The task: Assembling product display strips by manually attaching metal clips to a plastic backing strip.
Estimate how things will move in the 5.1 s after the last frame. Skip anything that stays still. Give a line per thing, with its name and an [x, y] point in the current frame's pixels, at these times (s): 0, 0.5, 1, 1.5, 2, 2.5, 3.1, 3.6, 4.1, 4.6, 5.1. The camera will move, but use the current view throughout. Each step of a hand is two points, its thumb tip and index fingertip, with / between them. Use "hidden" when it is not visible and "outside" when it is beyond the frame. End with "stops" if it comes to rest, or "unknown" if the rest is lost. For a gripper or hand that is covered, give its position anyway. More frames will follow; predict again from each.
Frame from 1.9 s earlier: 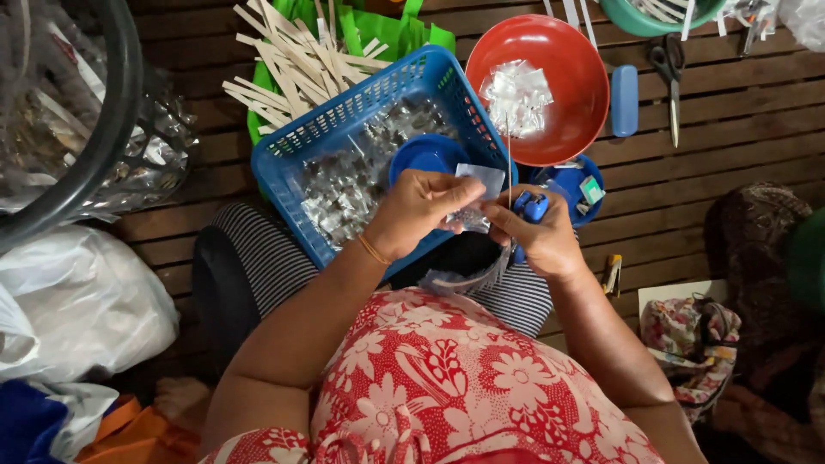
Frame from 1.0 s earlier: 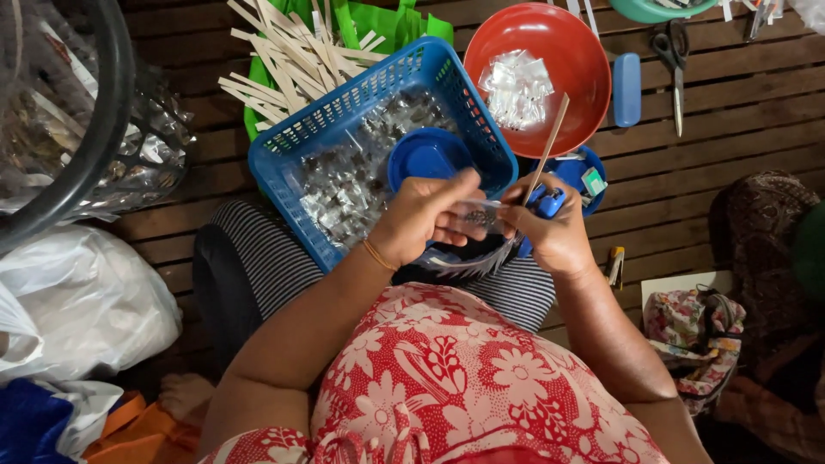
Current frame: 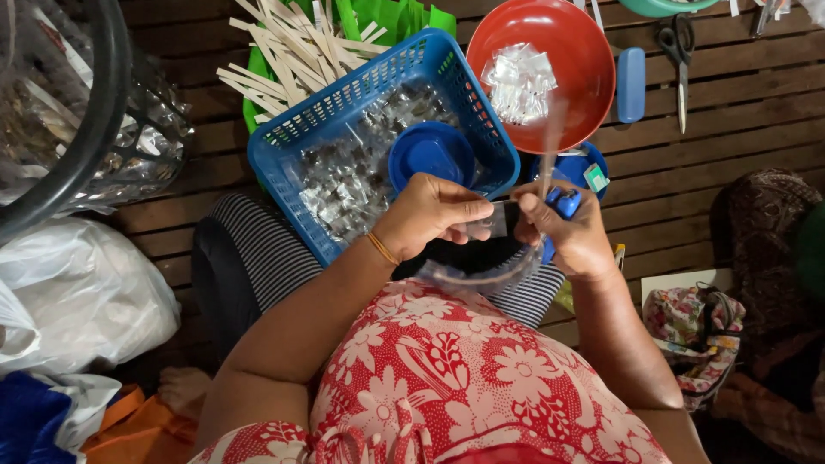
blue stapler: [562, 206] [552, 214] [563, 215] [547, 218] [551, 204] [559, 206] [557, 197] [552, 192] [546, 187] [555, 184] [555, 187]
white backing strip with attached packets: [538, 232] [531, 228] [536, 231] [528, 221] [530, 221] [537, 220] [524, 205] [520, 202] [531, 182] [513, 186] [519, 180]
small clear plastic packet: [490, 220] [494, 230] [499, 220] [524, 234] [494, 227] [495, 219] [494, 192] [488, 182] [500, 204] [485, 202] [498, 199]
left hand: [495, 209]/[490, 202] [501, 209]/[501, 204] [479, 215]/[476, 218] [515, 220]/[524, 212] [497, 204]/[492, 204] [474, 210]/[470, 208] [496, 184]/[498, 174] [494, 182]/[495, 178] [516, 249]/[518, 238] [486, 212]/[487, 203] [499, 205]/[498, 196]
right hand: [521, 198]/[519, 198] [504, 207]/[507, 210] [520, 206]/[515, 208] [514, 218]/[508, 213] [497, 199]/[504, 199] [510, 199]/[513, 205] [511, 176]/[512, 186] [512, 171]/[510, 180] [537, 170]/[541, 154] [510, 177]/[523, 174] [506, 182]/[522, 178]

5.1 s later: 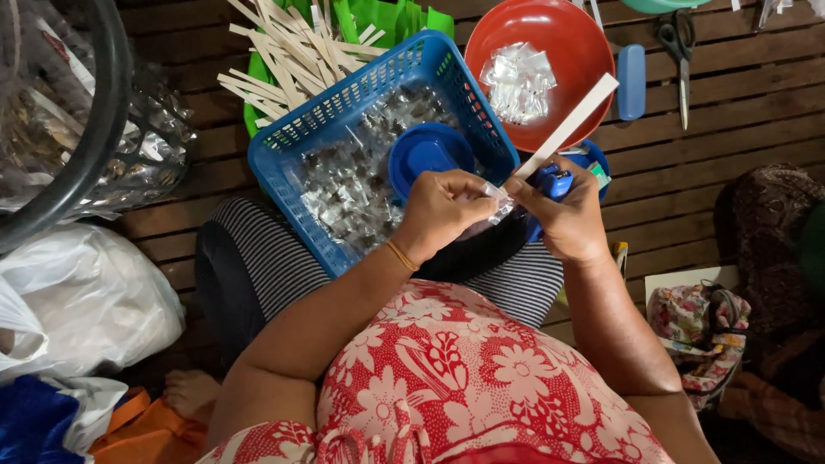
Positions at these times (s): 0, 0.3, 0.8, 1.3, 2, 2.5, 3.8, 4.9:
blue stapler: [552, 186] [554, 187] [552, 182] [550, 184] [554, 185] [549, 189] [499, 264] [530, 177]
white backing strip with attached packets: [516, 179] [514, 182] [515, 178] [506, 181] [513, 180] [509, 179] [484, 177] [502, 190]
small clear plastic packet: [495, 198] [492, 198] [493, 193] [490, 195] [495, 194] [489, 192] [479, 193] [490, 212]
left hand: [496, 204]/[495, 195] [498, 203]/[495, 192] [486, 180]/[486, 172] [496, 201]/[494, 195] [499, 194]/[495, 186] [495, 194]/[490, 186] [480, 187]/[479, 186] [489, 213]/[487, 212]
right hand: [502, 182]/[519, 177] [488, 192]/[509, 175] [492, 186]/[517, 173] [486, 197]/[507, 173] [501, 177]/[521, 171] [485, 184]/[509, 175] [491, 262]/[485, 246] [524, 177]/[520, 167]

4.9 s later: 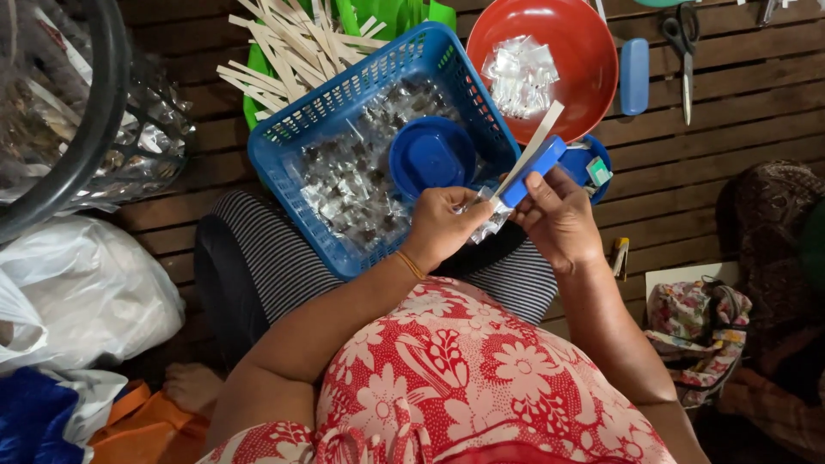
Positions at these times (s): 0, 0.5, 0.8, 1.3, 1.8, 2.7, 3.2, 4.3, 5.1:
blue stapler: [532, 171] [527, 170] [529, 169] [525, 171] [528, 172] [575, 235] [573, 240] [540, 239] [565, 244]
white backing strip with attached packets: [504, 186] [500, 183] [499, 183] [497, 184] [500, 184] [502, 180] [499, 184] [460, 211] [537, 283]
left hand: [490, 208]/[488, 207] [488, 203]/[486, 200] [500, 202]/[493, 202] [506, 207]/[495, 204] [488, 200]/[487, 196] [488, 195]/[486, 192] [486, 200]/[487, 195] [514, 270]/[514, 271] [501, 288]/[498, 283]
right hand: [526, 171]/[522, 162] [517, 167]/[520, 170] [518, 171]/[520, 163] [509, 184]/[516, 165] [517, 178]/[521, 159] [574, 241]/[585, 233] [573, 247]/[582, 238] [540, 228]/[533, 185] [578, 251]/[552, 215]

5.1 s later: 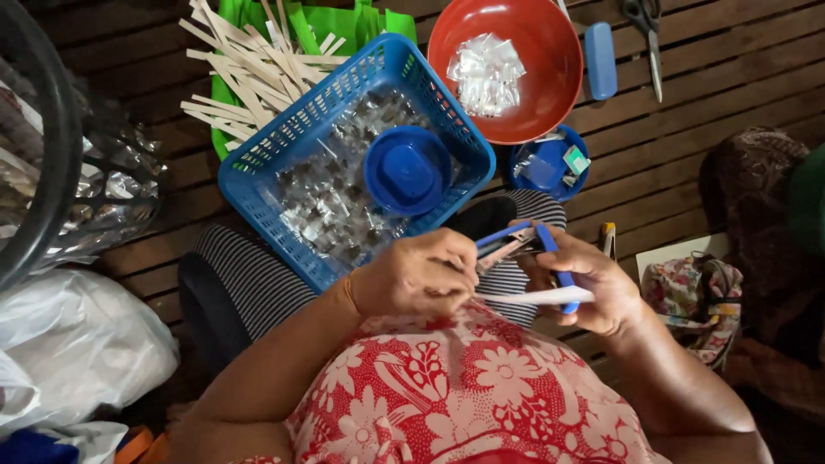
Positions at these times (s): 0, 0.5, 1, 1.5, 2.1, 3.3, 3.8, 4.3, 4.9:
blue stapler: [531, 251] [525, 248] [529, 238] [523, 275] [522, 272] [528, 280] [524, 277] [514, 273] [517, 271]
white backing strip with attached packets: [503, 298] [479, 284] [441, 197] [382, 178] [403, 176] [394, 193] stops
small clear plastic packet: hidden hidden [443, 234] [376, 202] [399, 183] [397, 192] stops
left hand: [471, 304]/[469, 299] [450, 270]/[453, 263] [455, 227]/[453, 217] [372, 193]/[368, 186] [404, 173]/[403, 168] unknown
right hand: [546, 255]/[518, 221] [542, 257]/[520, 244] [535, 230]/[523, 230] [513, 251]/[521, 244] [514, 251]/[520, 246] [517, 256]/[526, 250] [514, 257]/[528, 242] [505, 253]/[516, 238] [506, 250]/[517, 239]

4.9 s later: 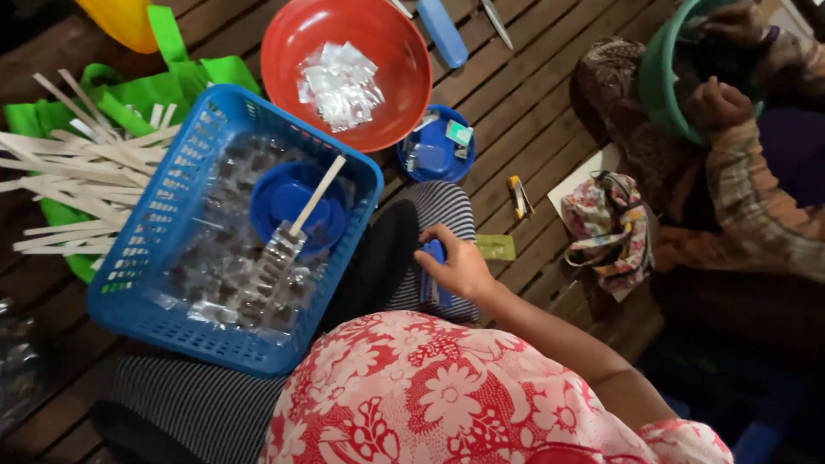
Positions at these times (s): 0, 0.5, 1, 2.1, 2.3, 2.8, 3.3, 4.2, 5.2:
blue stapler: [434, 269] [412, 260] [408, 266] [389, 269] [380, 259] [375, 269] [304, 290] [300, 301] [296, 307]
left hand: [258, 282]/[188, 175] [412, 317]/[401, 259] [375, 251]/[393, 240] [344, 217]/[363, 218] [343, 216]/[363, 217] [338, 223]/[369, 231] [257, 253]/[289, 250] [262, 268]/[287, 260] [255, 273]/[279, 263]
right hand: [415, 255]/[422, 238] [413, 240]/[407, 248] [418, 257]/[414, 273] [398, 295]/[387, 286] [401, 296]/[393, 295] [436, 264]/[418, 250] [672, 159]/[649, 155] [576, 124]/[588, 110] [561, 147]/[564, 129]

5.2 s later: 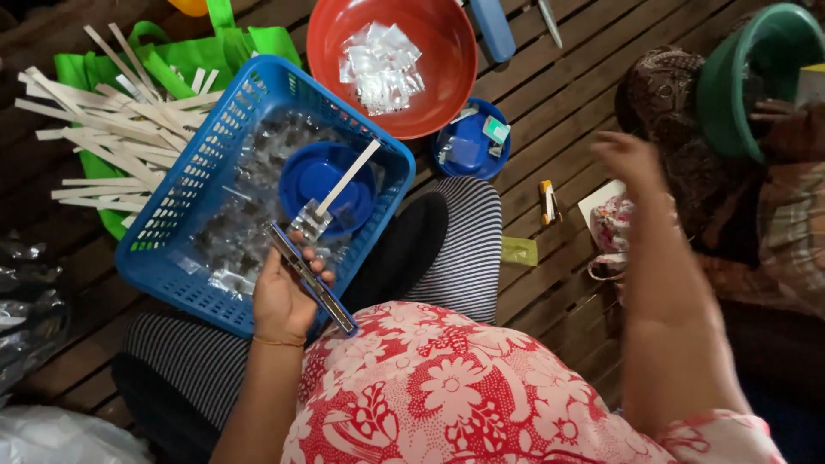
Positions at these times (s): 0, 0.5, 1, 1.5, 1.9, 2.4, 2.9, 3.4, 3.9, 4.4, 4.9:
blue stapler: [312, 280] [289, 291] [300, 275] [306, 277] [308, 276] [353, 242] [328, 244] [308, 232] [285, 237] [289, 246] [311, 242]
yellow cardboard box: [812, 85] [812, 85] [812, 85] [566, 157] [563, 151] [524, 109] [381, 193] [351, 155] [331, 170] [308, 192] [143, 281]
small blue dish holding staple boxes: [470, 140] [470, 140] [470, 140] [470, 140] [470, 140] [470, 140] [470, 140] [461, 131] [499, 119] [491, 140] [464, 148]
left hand: [275, 241]/[300, 235] [252, 255]/[276, 246] [259, 238]/[291, 232] [274, 236]/[299, 233] [276, 235]/[301, 234] [346, 192]/[357, 214] [324, 202]/[346, 218] [323, 199]/[363, 200] [300, 195]/[340, 193] [290, 202]/[326, 201] [324, 198]/[354, 196]
right hand: [595, 151]/[600, 133] [494, 161]/[495, 146] [533, 141]/[537, 135] [556, 201]/[565, 171] [563, 186]/[563, 179] [484, 170]/[484, 169] [381, 250]/[379, 234] [473, 141]/[502, 138] [514, 148]/[531, 138] [508, 128]/[536, 101] [365, 249]/[358, 224]

